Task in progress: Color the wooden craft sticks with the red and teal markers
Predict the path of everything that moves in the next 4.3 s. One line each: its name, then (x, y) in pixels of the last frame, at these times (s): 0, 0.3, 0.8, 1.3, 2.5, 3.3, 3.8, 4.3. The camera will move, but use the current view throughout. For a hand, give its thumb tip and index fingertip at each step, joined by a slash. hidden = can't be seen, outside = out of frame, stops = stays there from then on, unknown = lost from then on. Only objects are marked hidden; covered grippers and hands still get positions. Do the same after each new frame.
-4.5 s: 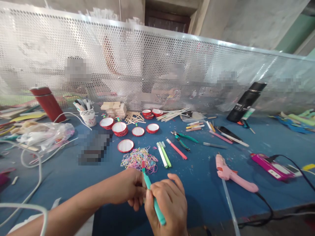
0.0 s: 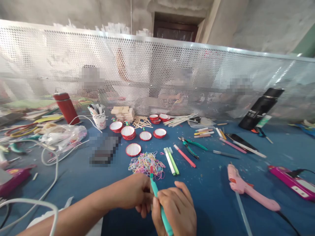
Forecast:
teal marker: (161, 206) (163, 205) (163, 205) (163, 204) (167, 200) (171, 210) (190, 189) (172, 155)
red-tipped wooden craft stick: (152, 187) (151, 187) (151, 187) (151, 187) (152, 178) (150, 170) stops
left hand: (148, 202)/(153, 213) (151, 204)/(154, 212) (152, 204)/(153, 213) (153, 203)/(153, 213) (156, 189)/(151, 195) (152, 181)/(151, 185) (158, 182)/(153, 184) (162, 178)/(157, 185)
right hand: (159, 196)/(155, 198) (161, 196)/(158, 198) (161, 196)/(158, 198) (163, 196)/(158, 199) (165, 194)/(160, 190) (169, 207)/(162, 200) (184, 193)/(173, 183) (169, 154)/(163, 151)

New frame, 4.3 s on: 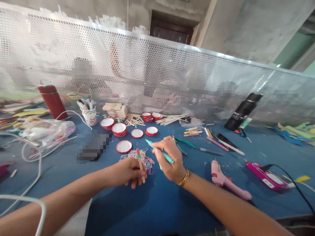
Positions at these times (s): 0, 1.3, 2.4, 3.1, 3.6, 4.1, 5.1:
teal marker: (160, 151) (155, 167) (152, 169) (152, 171) (153, 170) (151, 172) (155, 172)
left hand: (150, 174)/(146, 180) (147, 173)/(143, 180) (148, 174)/(143, 180) (149, 174)/(142, 182) (147, 174)/(142, 180) (144, 177)/(140, 185) (146, 175)/(142, 182)
right hand: (158, 150)/(152, 148) (152, 166)/(151, 167) (149, 168)/(149, 170) (149, 171)/(148, 171) (150, 169)/(151, 171) (148, 172)/(141, 166) (150, 169)/(149, 170)

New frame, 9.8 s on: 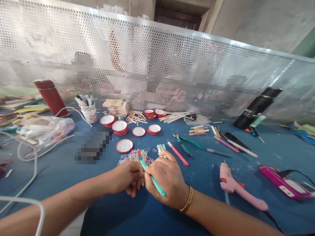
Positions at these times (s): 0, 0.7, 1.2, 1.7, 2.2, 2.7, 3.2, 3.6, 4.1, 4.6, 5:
left hand: (148, 176)/(142, 183) (148, 177)/(142, 186) (147, 177)/(142, 184) (146, 177)/(142, 184) (143, 179)/(140, 186) (146, 178)/(141, 185) (146, 178)/(140, 188) stops

